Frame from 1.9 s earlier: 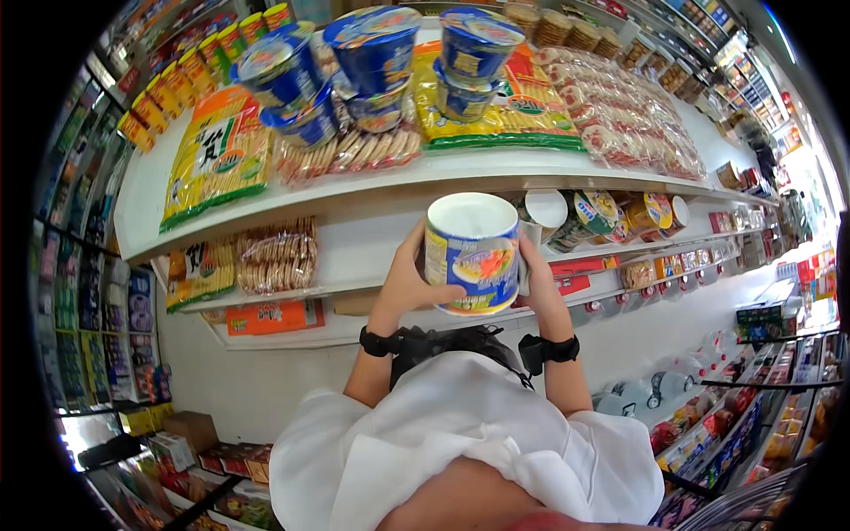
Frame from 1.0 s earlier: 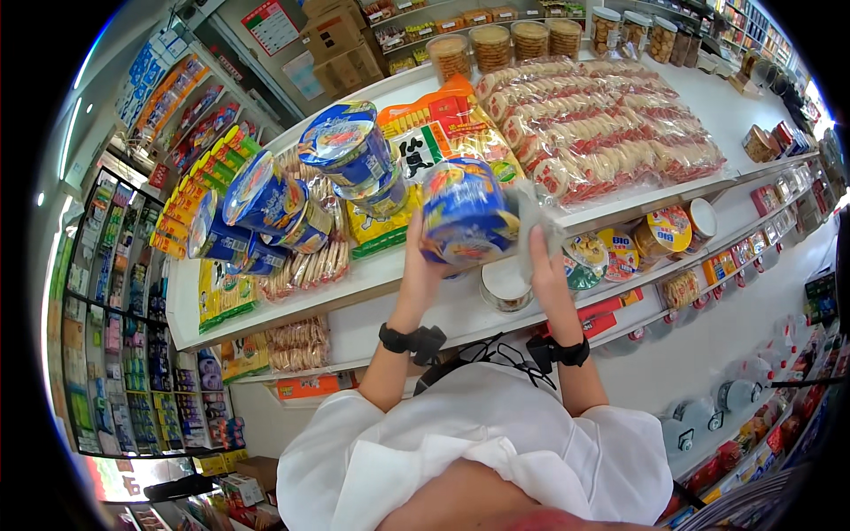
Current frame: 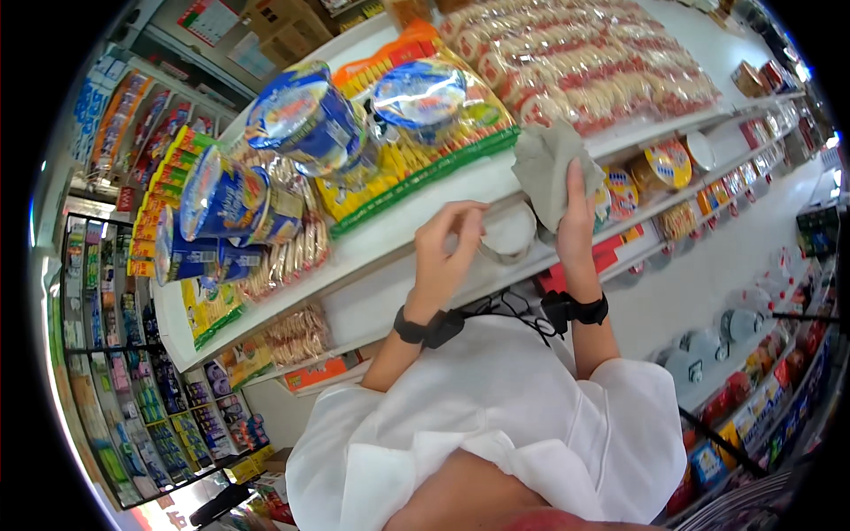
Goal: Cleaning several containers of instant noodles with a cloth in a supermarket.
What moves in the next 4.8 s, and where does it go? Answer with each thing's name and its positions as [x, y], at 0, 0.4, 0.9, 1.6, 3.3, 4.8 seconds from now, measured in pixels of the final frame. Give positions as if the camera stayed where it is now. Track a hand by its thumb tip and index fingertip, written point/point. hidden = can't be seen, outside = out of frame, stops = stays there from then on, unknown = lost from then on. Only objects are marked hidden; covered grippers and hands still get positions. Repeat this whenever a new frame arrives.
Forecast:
grey cleaning cloth: [550, 170] [552, 245] [475, 298] [488, 274] [553, 299] [370, 480]
blue instant noodle cup: hidden [443, 238] [442, 232] [432, 263] [518, 350] [356, 479]
left hand: [462, 213]/[470, 202] [467, 263]/[463, 258] [456, 239]/[432, 217] [443, 258]/[428, 247] [492, 343]/[469, 306] [397, 486]/[338, 455]
right hand: [579, 167]/[564, 149] [571, 234]/[556, 229] [469, 291]/[465, 295] [481, 281]/[481, 283] [567, 312]/[536, 301] [380, 487]/[350, 472]

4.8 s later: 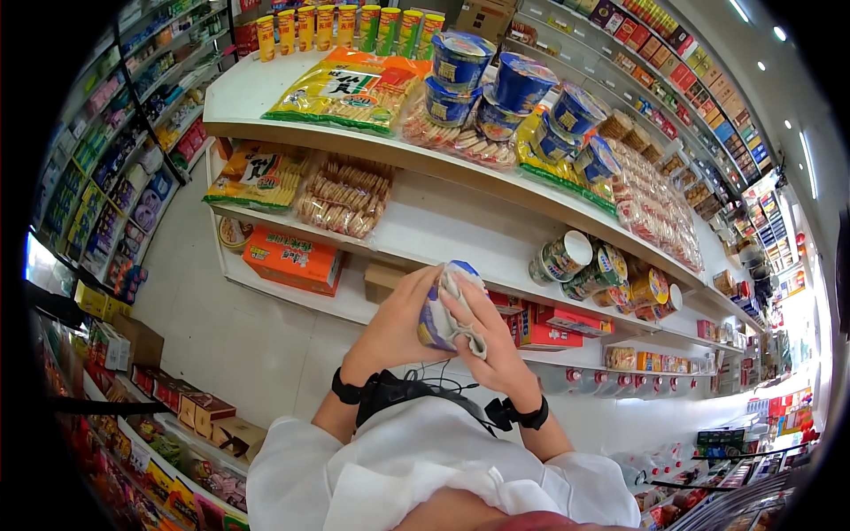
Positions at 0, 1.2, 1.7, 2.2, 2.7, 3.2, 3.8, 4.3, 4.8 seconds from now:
grey cleaning cloth: [464, 312] [587, 327] [623, 356] [621, 328] [574, 254] [603, 242] [631, 229] [634, 162] [638, 225]
blue instant noodle cup: [445, 305] [569, 300] [616, 331] [606, 315] [537, 244] [563, 241] [627, 184] [618, 136] [620, 139]
left hand: [455, 350]/[445, 269] [555, 282]/[566, 291] [606, 326]/[588, 313] [599, 304]/[593, 302] [515, 229]/[542, 237] [557, 266]/[548, 218] [621, 215]/[606, 160] [612, 158]/[596, 122] [585, 201]/[582, 169]
right hand: [458, 331]/[448, 292] [577, 358]/[586, 333] [637, 346]/[623, 327] [628, 326]/[615, 312] [581, 260]/[562, 251] [574, 262]/[556, 248] [635, 217]/[629, 203] [635, 162]/[626, 159] [650, 232]/[637, 225]

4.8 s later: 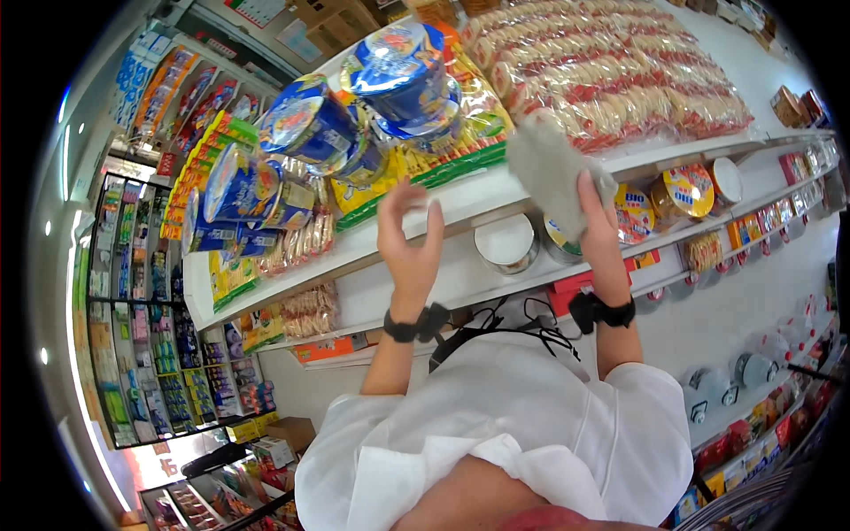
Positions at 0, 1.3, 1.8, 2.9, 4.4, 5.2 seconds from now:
grey cleaning cloth: [554, 173] hidden [460, 363] [567, 460] [435, 444] [438, 461]
green instant noodle cup: [506, 243] [417, 342] [397, 350] [513, 445] [389, 464] [385, 449]
left hand: [436, 212]/[392, 180] [381, 364]/[386, 289] [407, 399]/[352, 324] [518, 462]/[482, 437] [384, 498]/[343, 455] [380, 479]/[358, 417]
right hand: [580, 174]/[560, 164] [466, 313]/[461, 296] [442, 360]/[452, 322] [550, 471]/[567, 448] [428, 444]/[401, 412] [416, 461]/[422, 425]

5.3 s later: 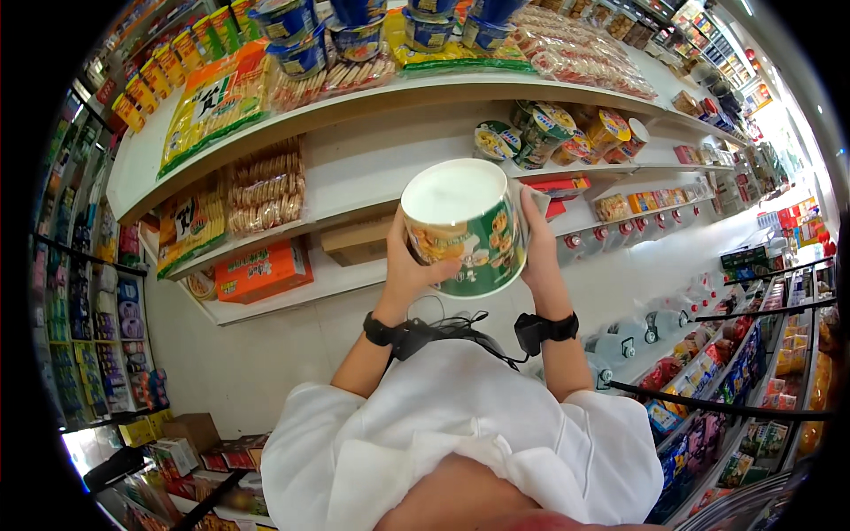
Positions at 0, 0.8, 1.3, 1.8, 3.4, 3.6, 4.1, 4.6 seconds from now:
grey cleaning cloth: [531, 206] [558, 168] [617, 205] [620, 184] [598, 90] [592, 65] [578, 69] [573, 101]
green instant noodle cup: [464, 228] [517, 198] [598, 177] [583, 184] [585, 51] [577, 39] stops
left hand: [459, 261]/[431, 199] [522, 246]/[460, 179] [590, 196]/[547, 150] [553, 151]/[575, 170] [585, 79]/[556, 45] [580, 64]/[556, 32] [571, 61]/[542, 26] [554, 79]/[552, 77]
right hand: [525, 194]/[500, 186] [555, 200]/[528, 181] [628, 205]/[608, 183] [618, 191]/[621, 171] [595, 81]/[594, 77] [591, 61]/[584, 58] [578, 66]/[577, 62] [590, 103]/[578, 104]

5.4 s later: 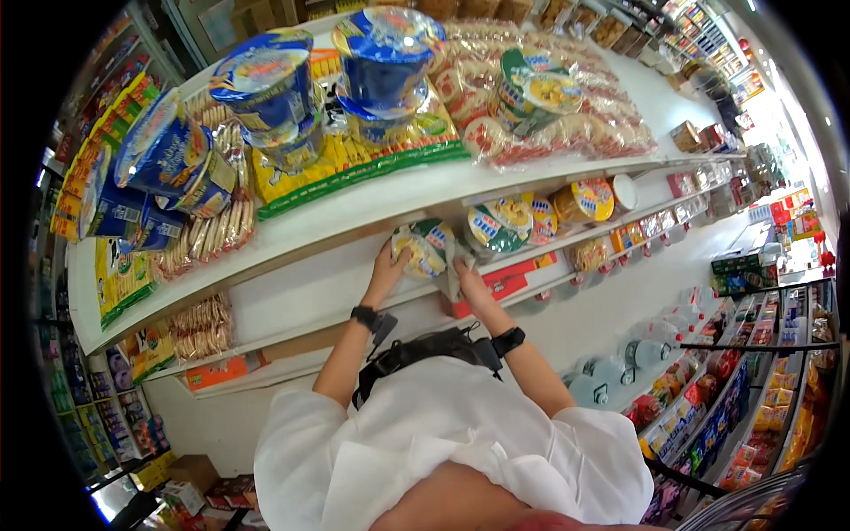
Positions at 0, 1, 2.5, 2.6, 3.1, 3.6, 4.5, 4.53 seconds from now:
grey cleaning cloth: [456, 269] [514, 276] [388, 510] [400, 483] [426, 497] [377, 473] [404, 462] [420, 456]
green instant noodle cup: [422, 248] [461, 327] [394, 479] [410, 485] [368, 452] [343, 418] [336, 410] [342, 411]
left hand: [409, 250]/[405, 237] [443, 370]/[425, 300] [418, 497]/[374, 481] [425, 505]/[382, 486] [401, 502]/[352, 460] [319, 447]/[350, 416] [295, 442]/[334, 407] [299, 442]/[339, 408]
right hand: [456, 259]/[448, 258] [521, 300]/[493, 287] [400, 513]/[366, 513] [400, 490]/[379, 471] [415, 507]/[434, 481] [379, 481]/[358, 482] [397, 476]/[383, 457] [416, 467]/[401, 446]

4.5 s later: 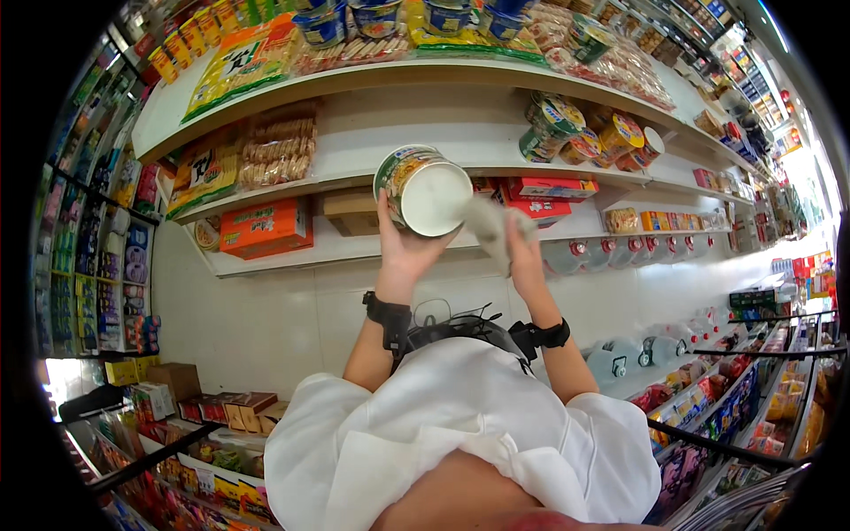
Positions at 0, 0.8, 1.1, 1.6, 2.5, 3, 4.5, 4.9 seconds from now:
grey cleaning cloth: [494, 228] [631, 222] hidden hidden hidden [643, 68] [607, 134] [576, 144]
green instant noodle cup: [424, 191] [610, 205] [626, 218] [622, 206] [603, 93] [622, 29] [601, 20] [601, 20]
left hand: [379, 190]/[426, 181] [609, 236]/[578, 178] [613, 238]/[598, 181] [621, 223]/[606, 167] [590, 126]/[569, 76] [609, 63]/[593, 28] [542, 149]/[525, 126] [561, 146]/[540, 109]
right hand: [489, 237]/[476, 220] [634, 230]/[622, 209] [639, 232]/[623, 213] [628, 222]/[612, 206] [626, 123]/[613, 117] [638, 61]/[635, 52] [618, 132]/[606, 133] [588, 134]/[575, 139]

